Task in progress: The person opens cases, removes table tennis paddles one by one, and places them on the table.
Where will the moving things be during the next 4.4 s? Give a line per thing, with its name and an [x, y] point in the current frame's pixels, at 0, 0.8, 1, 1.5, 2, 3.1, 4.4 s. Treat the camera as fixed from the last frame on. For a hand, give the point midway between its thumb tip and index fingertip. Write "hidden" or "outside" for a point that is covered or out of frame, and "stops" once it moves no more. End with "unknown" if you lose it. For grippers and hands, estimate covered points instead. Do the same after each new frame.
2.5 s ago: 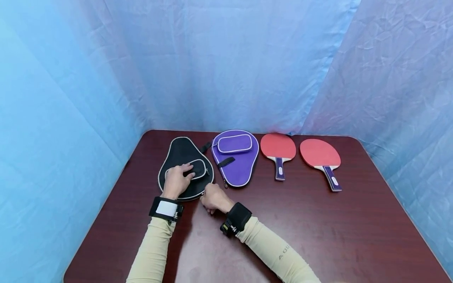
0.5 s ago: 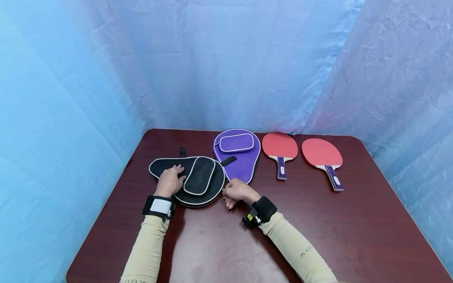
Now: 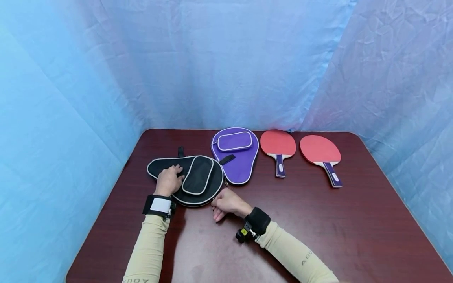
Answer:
black paddle case: [190, 178] [190, 178] [190, 178] [185, 175] [180, 166] [180, 166] hidden
right hand: [213, 208] [202, 217] [204, 217] [216, 203] [211, 179] [193, 194] unknown

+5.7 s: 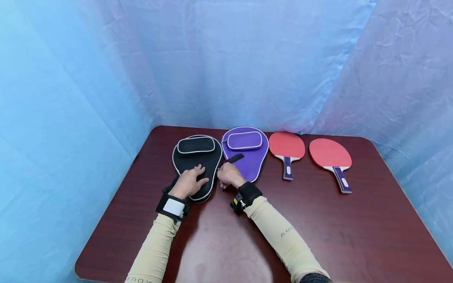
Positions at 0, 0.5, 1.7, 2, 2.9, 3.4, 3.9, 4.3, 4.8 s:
left hand: [208, 173] [208, 173] [208, 173] [208, 173] [207, 172] [208, 172] [208, 172] [208, 171] [203, 157]
right hand: [221, 176] [217, 191] [199, 213] [198, 213] [203, 210] [215, 190] [216, 171] [214, 171] [211, 165]

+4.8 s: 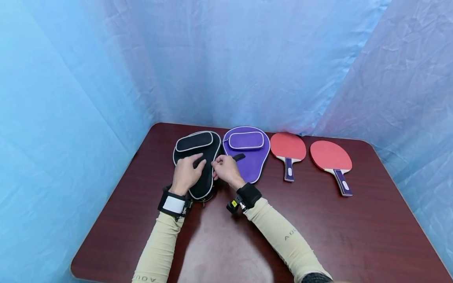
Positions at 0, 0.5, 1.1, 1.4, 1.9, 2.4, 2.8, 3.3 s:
black paddle case: [197, 162] [195, 162] [189, 164] [184, 165] [185, 164] [183, 167] [183, 167] hidden
left hand: [205, 157] [192, 147] [165, 150] [159, 156] [159, 159] [157, 160] [156, 161] unknown
right hand: [213, 165] [202, 164] [177, 174] [170, 181] [171, 180] [192, 166] [204, 167] unknown

